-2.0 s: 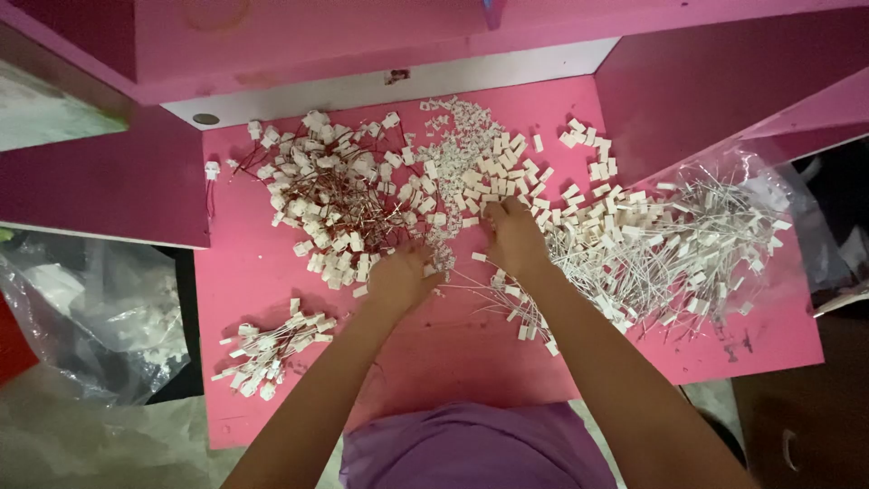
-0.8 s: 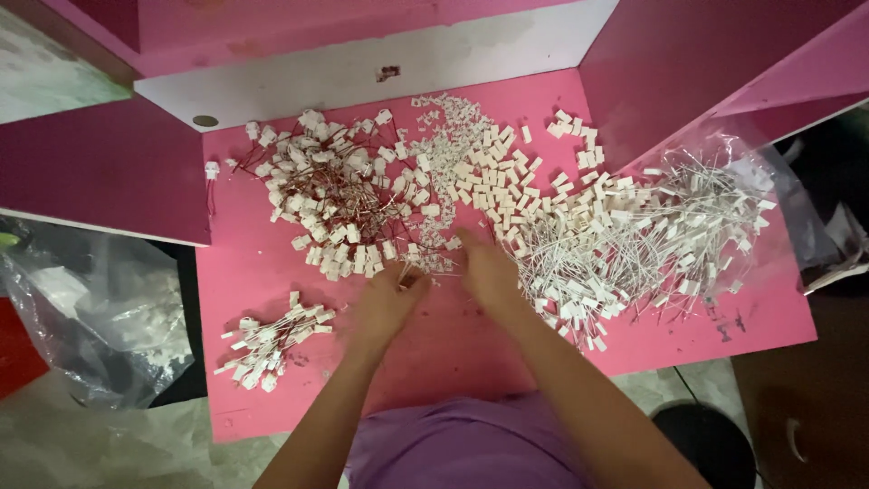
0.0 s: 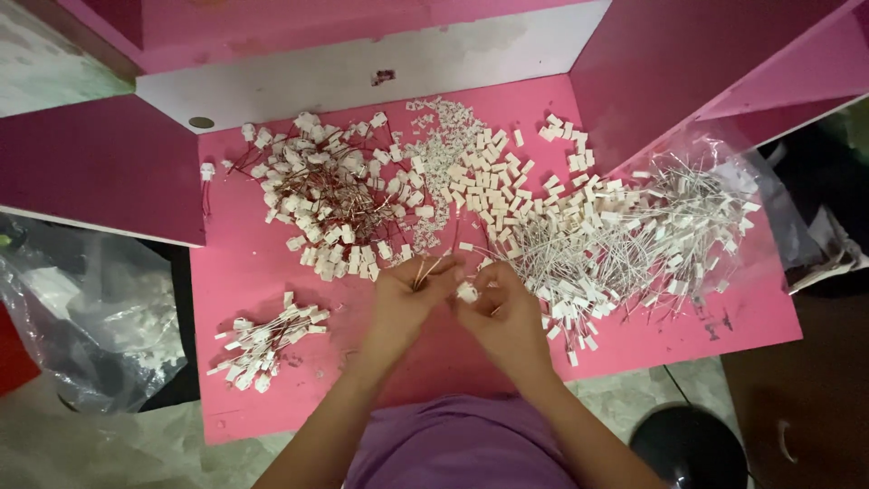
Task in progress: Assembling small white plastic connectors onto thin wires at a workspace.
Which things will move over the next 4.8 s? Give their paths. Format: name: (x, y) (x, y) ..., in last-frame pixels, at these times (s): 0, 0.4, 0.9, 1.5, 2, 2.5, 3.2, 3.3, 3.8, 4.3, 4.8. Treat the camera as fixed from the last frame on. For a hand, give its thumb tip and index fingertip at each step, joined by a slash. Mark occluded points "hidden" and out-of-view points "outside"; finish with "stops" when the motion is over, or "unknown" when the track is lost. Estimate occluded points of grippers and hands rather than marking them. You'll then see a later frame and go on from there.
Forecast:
white plug with red wires: (466, 291) (472, 296) (471, 355) (478, 379) (470, 388) (440, 367) (445, 376) (438, 376) (433, 397) hidden hidden
connector with thin white wires: (426, 270) (426, 278) (435, 295) (448, 310) (458, 313) (437, 291) (443, 303) (440, 304) (460, 322) (463, 314) (457, 307)
cream rectangular connector housing: hidden hidden hidden (581, 325) (577, 324) (516, 306) (493, 310) (495, 319) (525, 317) (520, 317) (517, 314)
left hand: (457, 273)/(461, 265) (452, 283)/(456, 278) (486, 308)/(494, 303) (495, 326)/(505, 325) (494, 326)/(502, 327) (469, 308)/(478, 305) (477, 321)/(484, 329) (473, 324)/(482, 329) (483, 355)/(486, 360) (481, 350)/(478, 354) (483, 334)/(474, 345)
right hand: (454, 301)/(477, 291) (458, 308)/(474, 285) (536, 289)/(511, 281) (533, 303)/(517, 297) (527, 300)/(513, 294) (551, 283)/(519, 267) (518, 315)/(498, 293) (524, 323)/(505, 300) (535, 326)/(518, 297) (542, 320)/(519, 295) (535, 318)/(521, 294)

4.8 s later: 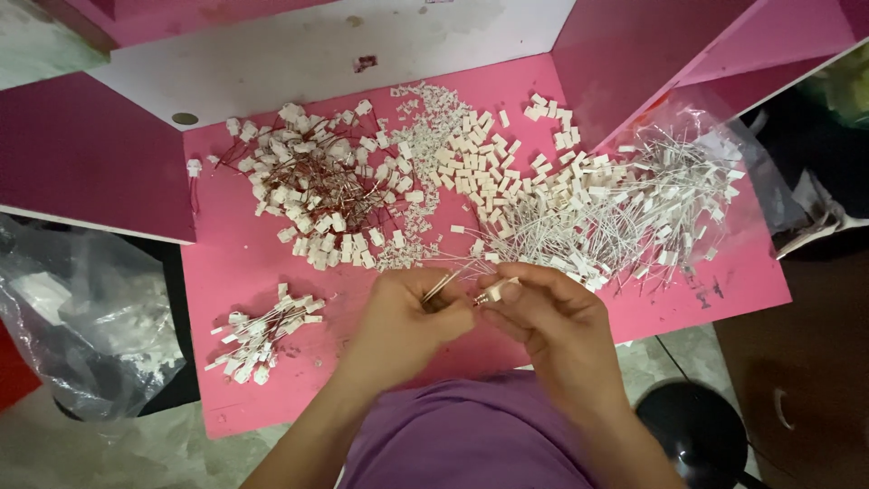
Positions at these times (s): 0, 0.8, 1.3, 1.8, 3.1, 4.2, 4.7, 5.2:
white plug with red wires: hidden hidden (446, 332) (452, 352) (403, 340) hidden hidden hidden
connector with thin white wires: (440, 285) (437, 285) (364, 248) hidden (411, 268) (443, 307) (440, 313) (445, 322)
cream rectangular connector housing: (500, 289) (493, 292) (495, 286) (490, 311) (459, 293) (478, 279) (478, 282) (475, 290)
left hand: (466, 310)/(458, 322) (464, 303)/(464, 314) (390, 253)/(387, 252) (416, 271)/(413, 263) (446, 281)/(446, 255) (463, 296)/(470, 271) (461, 298)/(475, 263) (471, 306)/(474, 281)
right hand: (517, 292)/(504, 269) (503, 297)/(493, 273) (512, 286)/(502, 275) (499, 300)/(488, 299) (461, 279)/(450, 282) (496, 260)/(494, 279) (500, 269)/(478, 284) (489, 281)/(469, 298)

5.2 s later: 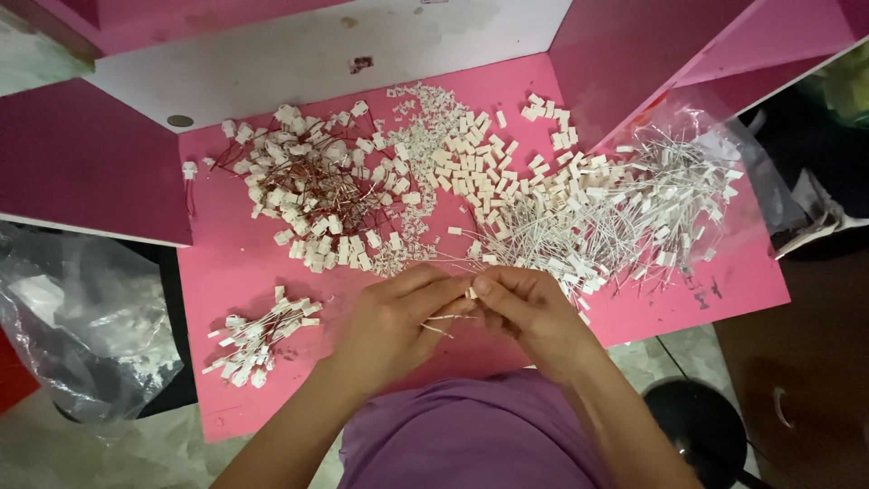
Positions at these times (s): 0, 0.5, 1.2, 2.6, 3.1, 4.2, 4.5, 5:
white plug with red wires: hidden (461, 298) (466, 295) (446, 315) (446, 312) (428, 324) (436, 323) (430, 327)
connector with thin white wires: (440, 325) (443, 305) (430, 292) (451, 295) (461, 287) (478, 304) (476, 300) (466, 301)
cream rectangular connector housing: (471, 292) (492, 291) (502, 290) (499, 289) (491, 290) (506, 297) (501, 298) (485, 302)
left hand: (467, 308)/(469, 283) (462, 307)/(484, 267) (454, 303)/(447, 301) (465, 305)/(457, 299) (471, 298)/(474, 285) (458, 319)/(457, 306) (458, 318)/(459, 309) (460, 320)/(465, 309)
right hand: (485, 283)/(465, 300) (488, 298)/(476, 280) (501, 291)/(492, 283) (521, 267)/(500, 286) (511, 269)/(500, 297) (526, 281)/(505, 284) (519, 279)/(496, 286) (500, 284)/(482, 291)

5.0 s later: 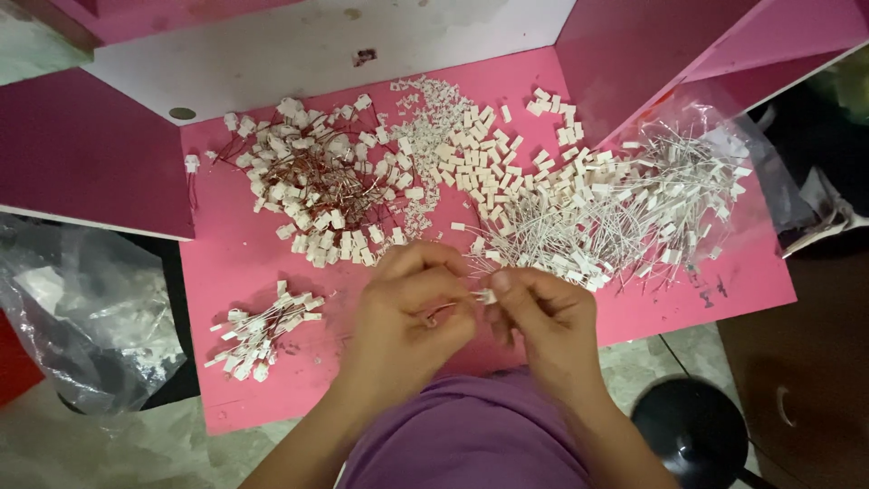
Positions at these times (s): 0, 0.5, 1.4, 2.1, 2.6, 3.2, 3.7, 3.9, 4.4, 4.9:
white plug with red wires: (432, 321) hidden hidden hidden hidden (454, 302) (466, 295) (467, 298) hidden hidden
left hand: (463, 314)/(468, 303) (469, 305)/(472, 296) (463, 305)/(467, 298) (395, 284)/(392, 279) (402, 291)/(390, 292) (471, 318)/(468, 284) (475, 310)/(479, 283) stops
right hand: (503, 278)/(485, 285) (489, 285)/(476, 289) (489, 280)/(476, 297) (625, 422)/(617, 399) unknown

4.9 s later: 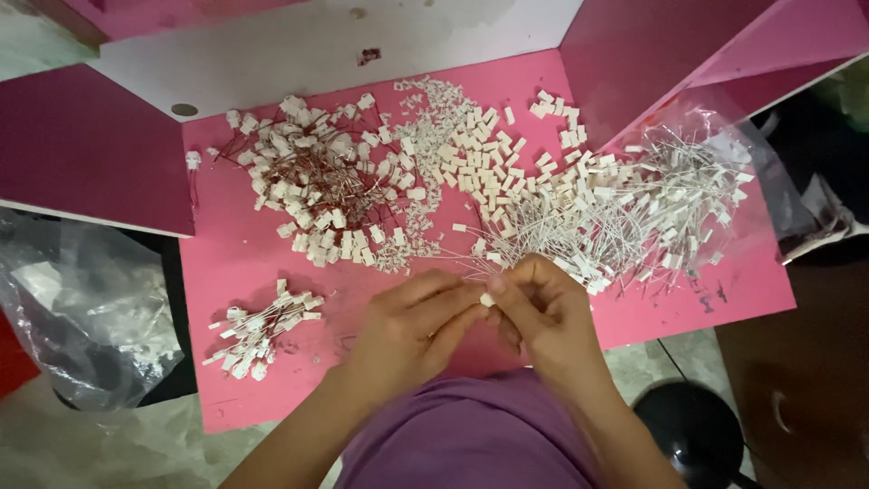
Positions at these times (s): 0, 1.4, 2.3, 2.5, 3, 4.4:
white plug with red wires: hidden hidden (387, 236) (396, 242) (403, 250) (464, 252)
left hand: (477, 312)/(480, 288) (397, 237)/(388, 238) (387, 236)/(401, 227) (387, 241)/(400, 231) (393, 247)/(404, 236) (459, 243)/(461, 245)

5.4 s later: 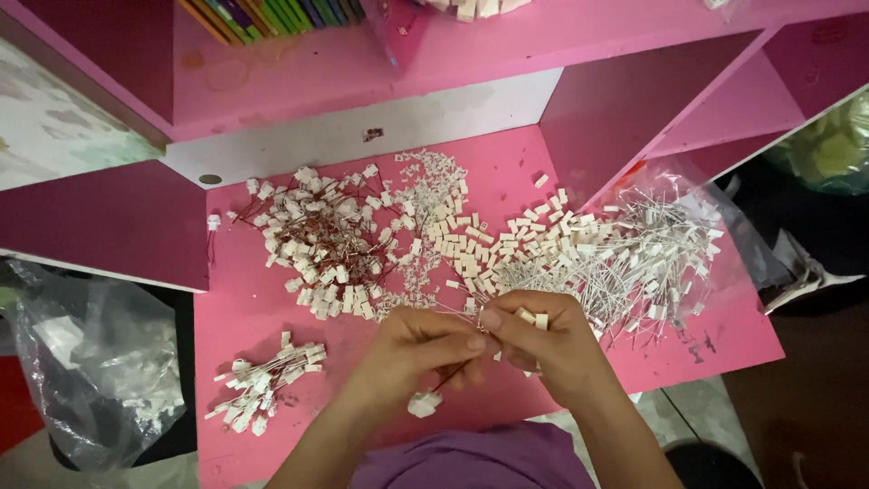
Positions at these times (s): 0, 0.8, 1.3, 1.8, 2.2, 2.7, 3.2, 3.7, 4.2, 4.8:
white plug with red wires: (426, 401) (421, 378) (414, 375) (416, 393) (406, 379) (404, 382) (401, 386) (399, 389) (400, 385) hidden
handful of cream connector housings: (532, 323) (530, 321) (526, 333) (521, 330) (508, 339) (507, 363) (517, 371) (517, 372) (515, 335) (513, 340)
left hand: (473, 338)/(485, 349) (464, 334)/(474, 344) (459, 328)/(466, 333) (461, 342)/(470, 355) (446, 325)/(456, 326) (457, 357)/(463, 363) (448, 354)/(449, 359) (450, 352)/(440, 364) (448, 342)/(448, 353) (452, 343)/(455, 349)
right hand: (494, 314)/(482, 319) (493, 313)/(483, 313) (495, 314)/(479, 319) (487, 319)/(479, 318) (504, 299)/(472, 300) (492, 306)/(476, 316) (493, 320)/(475, 321) (490, 316)/(479, 327) (477, 321)/(468, 323) (480, 321)/(468, 320)

